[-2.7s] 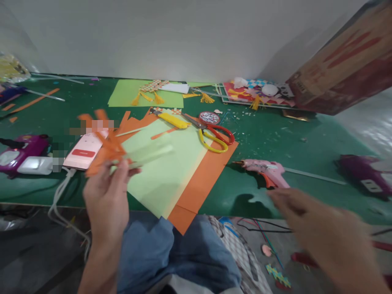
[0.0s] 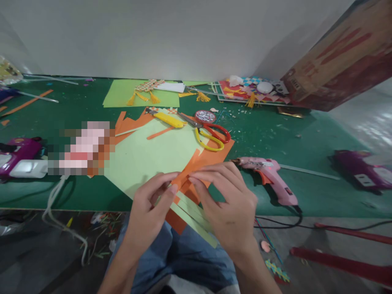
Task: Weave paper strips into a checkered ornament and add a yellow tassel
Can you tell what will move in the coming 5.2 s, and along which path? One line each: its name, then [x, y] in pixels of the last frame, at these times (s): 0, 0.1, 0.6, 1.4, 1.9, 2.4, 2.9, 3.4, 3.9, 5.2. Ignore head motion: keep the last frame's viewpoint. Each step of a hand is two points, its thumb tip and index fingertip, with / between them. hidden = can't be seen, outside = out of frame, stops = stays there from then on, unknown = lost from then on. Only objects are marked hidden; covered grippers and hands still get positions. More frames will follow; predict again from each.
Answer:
orange and green woven paper strips: [183, 191] [182, 190] [183, 194] [184, 197] [183, 194] [185, 195] [185, 191] [180, 195] [181, 196] [170, 193]
left hand: [177, 184]/[181, 178] [177, 184]/[181, 178] [181, 181]/[182, 193] [182, 183]/[183, 195] [181, 185]/[184, 193] [182, 184]/[184, 194] [181, 186]/[184, 197] [177, 180]/[179, 190] [178, 180]/[181, 188] [162, 175]/[162, 174]
right hand: [196, 175]/[190, 182] [196, 177]/[189, 183] [193, 183]/[187, 192] [194, 188]/[189, 193] [191, 186]/[186, 187] [193, 184]/[190, 193] [189, 187]/[187, 200] [202, 191]/[199, 198] [195, 185]/[192, 183] [200, 182]/[198, 169]

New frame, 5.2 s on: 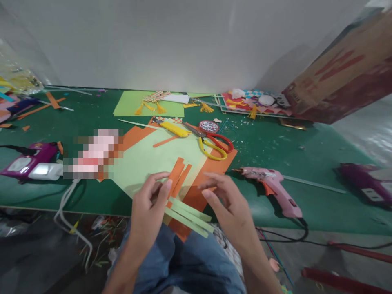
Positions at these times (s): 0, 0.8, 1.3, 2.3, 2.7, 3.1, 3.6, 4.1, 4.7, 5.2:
orange and green woven paper strips: [177, 198] [172, 189] [183, 185] [185, 183] [185, 183] [186, 182] [187, 181] [187, 182] [187, 182] [187, 179]
left hand: [170, 181]/[170, 180] [163, 180]/[161, 167] [166, 183]/[168, 170] [182, 191]/[185, 189] [181, 191]/[184, 188] [182, 191]/[183, 187] [182, 190]/[184, 189] [176, 192]/[181, 189] [188, 192]/[185, 187] [180, 187]/[184, 187]
right hand: [205, 189]/[204, 176] [190, 200]/[198, 223] [216, 177]/[214, 175] [301, 189]/[287, 179] [204, 191]/[194, 185] [205, 190]/[199, 194] [217, 186]/[214, 190] [346, 186]/[334, 201] [239, 191]/[233, 181] [206, 186]/[207, 182]

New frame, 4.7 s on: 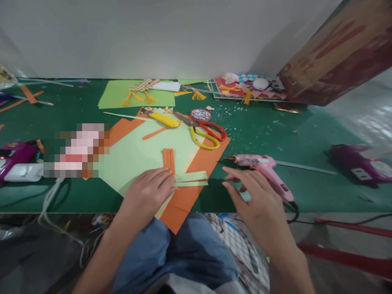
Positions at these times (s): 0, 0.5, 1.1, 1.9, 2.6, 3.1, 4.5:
left hand: [176, 185]/[174, 181] [168, 181]/[172, 180] [168, 180]/[171, 180] [166, 177]/[168, 176] [166, 178]/[168, 177] [177, 185]/[171, 178] [171, 184]/[168, 183]
right hand: [229, 181]/[222, 171] [196, 178]/[197, 174] [251, 175]/[242, 174] [209, 180]/[204, 173] [233, 191]/[215, 190] [233, 185]/[227, 185] [182, 185]/[180, 180]

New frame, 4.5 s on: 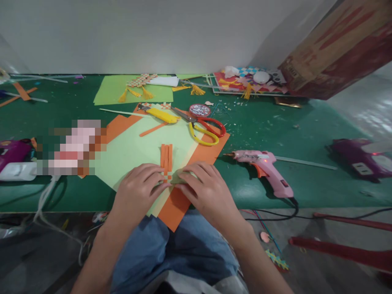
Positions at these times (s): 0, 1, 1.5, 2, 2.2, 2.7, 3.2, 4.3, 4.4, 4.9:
pink hot glue gun: [263, 163] [263, 163] [263, 163] [263, 163] [263, 163] [263, 163] [263, 163] [218, 161] [209, 163] [202, 163]
left hand: [169, 182]/[166, 181] [166, 181]/[170, 183] [166, 181]/[170, 183] [168, 182]/[170, 184] [170, 183]/[169, 182] [163, 178]/[166, 182] [163, 173]/[157, 174] [159, 171]/[155, 172] stops
right hand: [180, 182]/[178, 178] [184, 182]/[179, 179] [185, 182]/[180, 181] [189, 177]/[179, 175] [186, 173]/[178, 176] [178, 179]/[167, 177] [180, 178]/[167, 177] [219, 170]/[227, 166] [211, 172]/[218, 168] [205, 172]/[210, 171]

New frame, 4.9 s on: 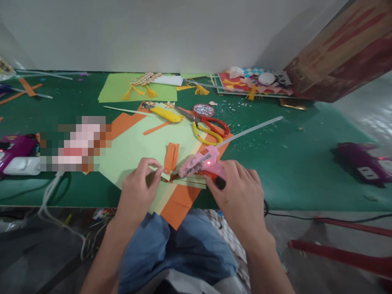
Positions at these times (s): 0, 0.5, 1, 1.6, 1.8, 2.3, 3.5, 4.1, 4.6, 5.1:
pink hot glue gun: [206, 162] [207, 162] [208, 162] [246, 160] [250, 160] [259, 161] stops
left hand: [162, 169]/[159, 169] [164, 169]/[159, 165] [165, 178]/[168, 165] [168, 178]/[172, 167] [170, 177]/[174, 166] [167, 177]/[171, 168] [170, 179]/[171, 164] [170, 177]/[165, 162] [165, 178]/[161, 160] [162, 173]/[161, 160]
right hand: [208, 172]/[213, 170] [209, 171]/[215, 171] [208, 172]/[216, 169] [242, 166]/[256, 156] [246, 166]/[259, 156] [253, 166]/[268, 156] [217, 183]/[214, 175] [195, 186]/[199, 169] [192, 181]/[191, 184] [191, 177]/[188, 171]

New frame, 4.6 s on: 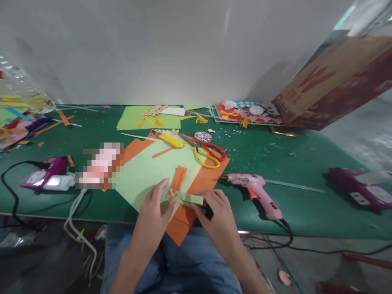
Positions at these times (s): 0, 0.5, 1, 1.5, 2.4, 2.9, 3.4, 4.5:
orange and green woven paper strips: [181, 192] [180, 192] [176, 193] [174, 196] [130, 167] [134, 172] [156, 169] [174, 155]
pink hot glue gun: [253, 185] [253, 185] [253, 185] [253, 185] [253, 189] [261, 166] [272, 175] [272, 175]
left hand: [173, 196]/[170, 181] [171, 192]/[170, 181] [171, 193]/[164, 178] [169, 197]/[165, 178] [141, 171]/[132, 163] [142, 173]/[132, 163] [158, 173]/[150, 158] [177, 160]/[171, 141]
right hand: [195, 200]/[195, 203] [194, 196]/[192, 191] [196, 200]/[187, 200] [185, 202]/[175, 199] [259, 204]/[261, 199] [270, 173]/[270, 176] [230, 173]/[226, 165] [179, 163]/[183, 168]

